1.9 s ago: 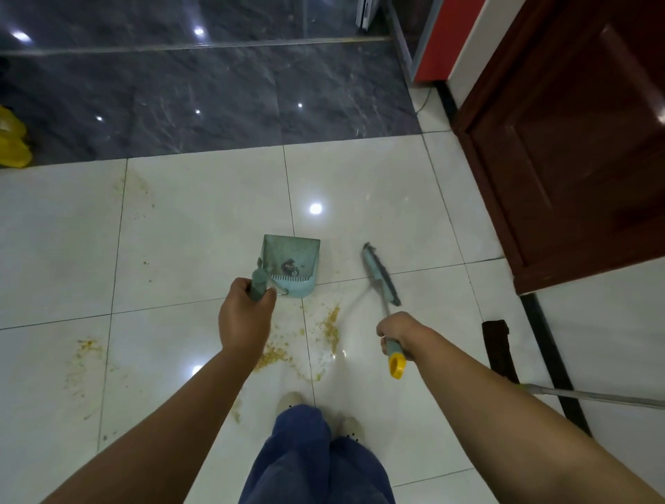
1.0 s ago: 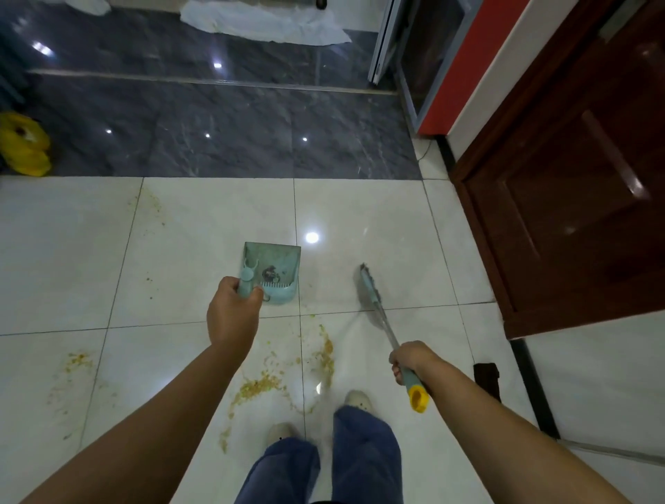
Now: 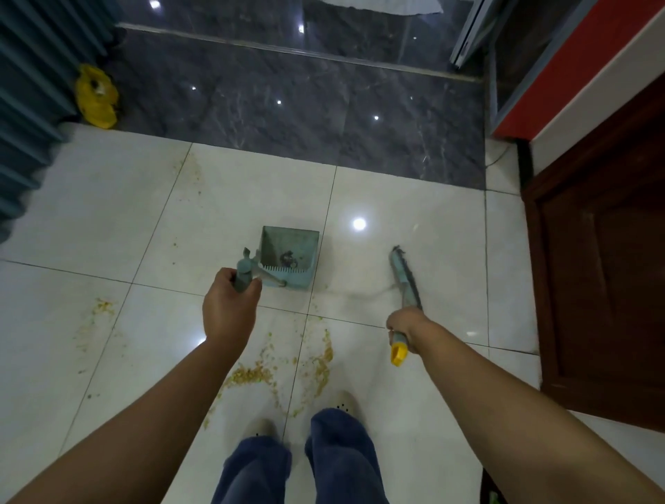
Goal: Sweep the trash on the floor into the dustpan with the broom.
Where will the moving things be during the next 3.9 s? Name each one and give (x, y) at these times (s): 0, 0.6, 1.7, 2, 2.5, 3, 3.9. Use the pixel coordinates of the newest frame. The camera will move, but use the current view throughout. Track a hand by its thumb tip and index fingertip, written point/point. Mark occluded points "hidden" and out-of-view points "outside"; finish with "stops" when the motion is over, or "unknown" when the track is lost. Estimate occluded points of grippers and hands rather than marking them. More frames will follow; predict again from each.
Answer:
teal long-handled dustpan: (288, 258) (218, 295) (175, 248) (223, 235) (200, 275) (133, 425) (179, 385)
teal broom with yellow handle tip: (405, 294) (304, 347) (364, 255) (378, 216) (324, 236) (268, 339) (317, 273)
left hand: (256, 279)/(250, 281) (185, 315)/(177, 318) (156, 268)/(149, 274) (193, 264)/(187, 270) (171, 325)/(167, 334) (118, 491)/outside (154, 417)/(154, 432)
right hand: (390, 327)/(389, 322) (300, 401)/(306, 396) (372, 283)/(372, 285) (389, 238)/(387, 240) (325, 269)/(320, 264) (288, 376)/(291, 380) (349, 290)/(348, 287)

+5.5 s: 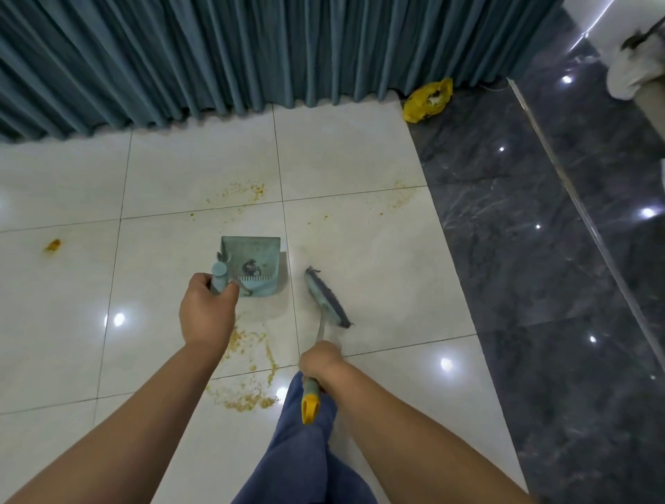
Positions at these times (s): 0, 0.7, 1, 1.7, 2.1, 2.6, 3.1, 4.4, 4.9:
teal long-handled dustpan: (250, 266) (306, 216) (309, 184) (265, 153) (265, 175) (243, 242) (189, 348) (41, 491) (26, 442)
teal broom with yellow handle tip: (322, 325) (406, 238) (396, 211) (338, 209) (360, 164) (316, 205) (276, 295) (163, 332) (136, 312)
left hand: (231, 280)/(221, 284) (273, 229)/(266, 232) (278, 195)/(271, 200) (248, 165)/(237, 174) (243, 195)/(236, 205) (229, 271)/(226, 278) (176, 400)/(175, 411) outside (21, 500)/outside
right hand: (313, 357)/(312, 355) (397, 266)/(394, 266) (389, 242)/(389, 235) (351, 230)/(351, 236) (372, 183)/(372, 184) (331, 229)/(330, 223) (292, 326)/(286, 324) (199, 347)/(203, 338) (169, 320)/(165, 318)

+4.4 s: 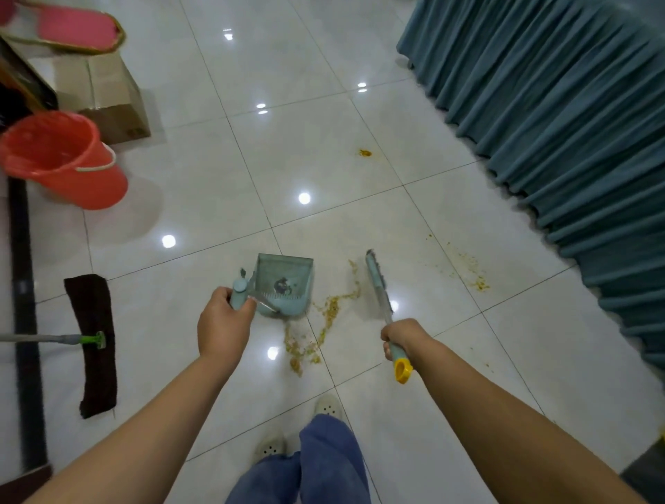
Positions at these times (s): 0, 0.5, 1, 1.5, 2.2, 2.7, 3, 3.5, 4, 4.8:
teal long-handled dustpan: (283, 285) (304, 257) (265, 278) (161, 340) (107, 380) (150, 438) (192, 467) (211, 480) outside outside
teal broom with yellow handle tip: (384, 303) (386, 271) (346, 324) (268, 398) (265, 399) (299, 450) (333, 483) (351, 459) outside (283, 502)
yellow crumb trash: (315, 333) (315, 333) (309, 338) (278, 360) (262, 381) (272, 417) (282, 455) (277, 496) outside (228, 496)
left hand: (250, 296)/(242, 303) (274, 274)/(267, 281) (235, 293)/(228, 296) (121, 350)/(113, 355) (69, 393)/(58, 400) (123, 445)/(111, 451) (149, 476)/(138, 481) outside outside outside
right hand: (385, 340)/(386, 335) (388, 299)/(389, 295) (357, 363)/(356, 360) (275, 453)/(286, 440) (283, 452)/(289, 433) outside/(341, 484) outside outside/(377, 499) outside outside

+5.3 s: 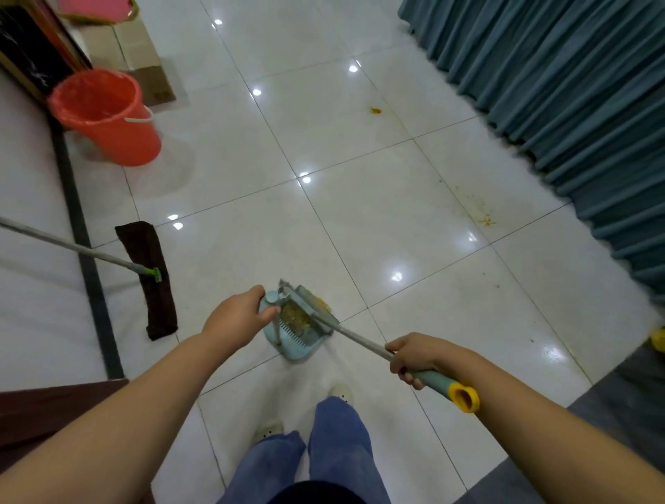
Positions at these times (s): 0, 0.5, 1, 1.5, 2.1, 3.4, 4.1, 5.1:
teal long-handled dustpan: (299, 325) (277, 339) (273, 351) (275, 362) (260, 376) (225, 428) outside outside
teal broom with yellow handle tip: (356, 339) (345, 314) (357, 355) (367, 361) (343, 380) (313, 420) (346, 436) (297, 486)
yellow crumb trash: (299, 317) (276, 334) (271, 346) (273, 356) (256, 369) (222, 420) (230, 496) outside
left hand: (277, 303)/(261, 307) (252, 323)/(236, 324) (248, 339)/(230, 338) (249, 344)/(234, 341) (233, 351)/(218, 351) (180, 415)/(164, 416) outside outside
right hand: (394, 368)/(385, 356) (364, 346)/(366, 344) (391, 401)/(392, 389) (385, 401)/(384, 398) (381, 432)/(377, 416) (340, 463)/(339, 459) (369, 477)/(370, 465) outside

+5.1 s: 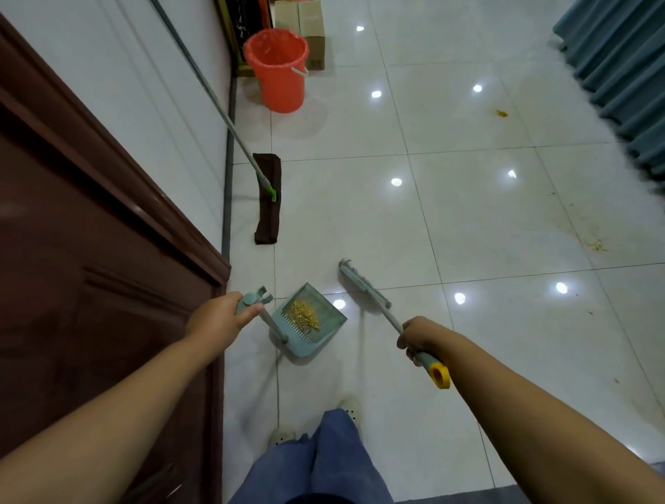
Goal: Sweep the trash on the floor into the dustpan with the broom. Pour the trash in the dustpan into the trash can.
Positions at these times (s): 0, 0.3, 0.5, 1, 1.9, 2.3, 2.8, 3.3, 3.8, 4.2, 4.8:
teal long-handled dustpan: (306, 321) (288, 328) (281, 328) (248, 333) (298, 289) (322, 236) (309, 139) (307, 28) outside outside outside
teal broom with yellow handle tip: (389, 316) (353, 341) (348, 328) (320, 314) (364, 280) (383, 238) (369, 140) (373, 48) outside outside outside
yellow crumb trash: (303, 316) (287, 323) (279, 324) (245, 328) (292, 284) (318, 232) (305, 136) (305, 26) outside outside outside
left hand: (261, 299)/(245, 309) (252, 303)/(235, 314) (245, 306)/(228, 320) (210, 315)/(194, 329) (247, 262)/(232, 279) (270, 210)/(251, 234) (267, 100)/(258, 124) outside/(259, 21) outside outside outside
right hand: (402, 345)/(402, 343) (384, 365)/(380, 364) (380, 355)/(377, 353) (336, 338)/(338, 334) (397, 311)/(393, 309) (409, 273)/(408, 273) (391, 166)/(389, 167) (385, 73)/(384, 76) outside outside outside

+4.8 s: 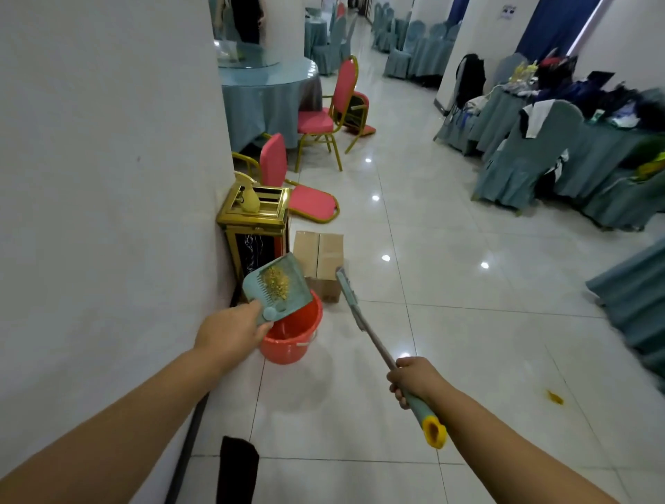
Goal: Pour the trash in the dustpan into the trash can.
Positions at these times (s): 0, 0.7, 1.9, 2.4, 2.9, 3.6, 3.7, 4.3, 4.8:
teal long-handled dustpan: (277, 287) (300, 308) (320, 329) (326, 324) (323, 339) (373, 387) (391, 393) (402, 379) (354, 325)
teal broom with yellow handle tip: (377, 342) (398, 351) (435, 385) (438, 384) (431, 384) (448, 364) (457, 361) (442, 351) (382, 281)
yellow crumb trash: (275, 282) (301, 316) hidden hidden hidden hidden hidden hidden (298, 295)
left hand: (273, 315)/(257, 309) (302, 374)/(290, 376) (332, 416)/(303, 403) (331, 418)/(308, 407) (342, 416)/(305, 405) (334, 294)/(308, 343) (345, 292)/(322, 341) (380, 303)/(365, 343) (351, 283)/(352, 303)
right hand: (394, 383)/(391, 380) (413, 387)/(411, 385) (455, 424)/(454, 420) (457, 420)/(457, 416) (451, 419)/(453, 417) (475, 382)/(473, 390) (484, 373)/(486, 387) (475, 351)/(469, 357) (404, 279)/(398, 285)

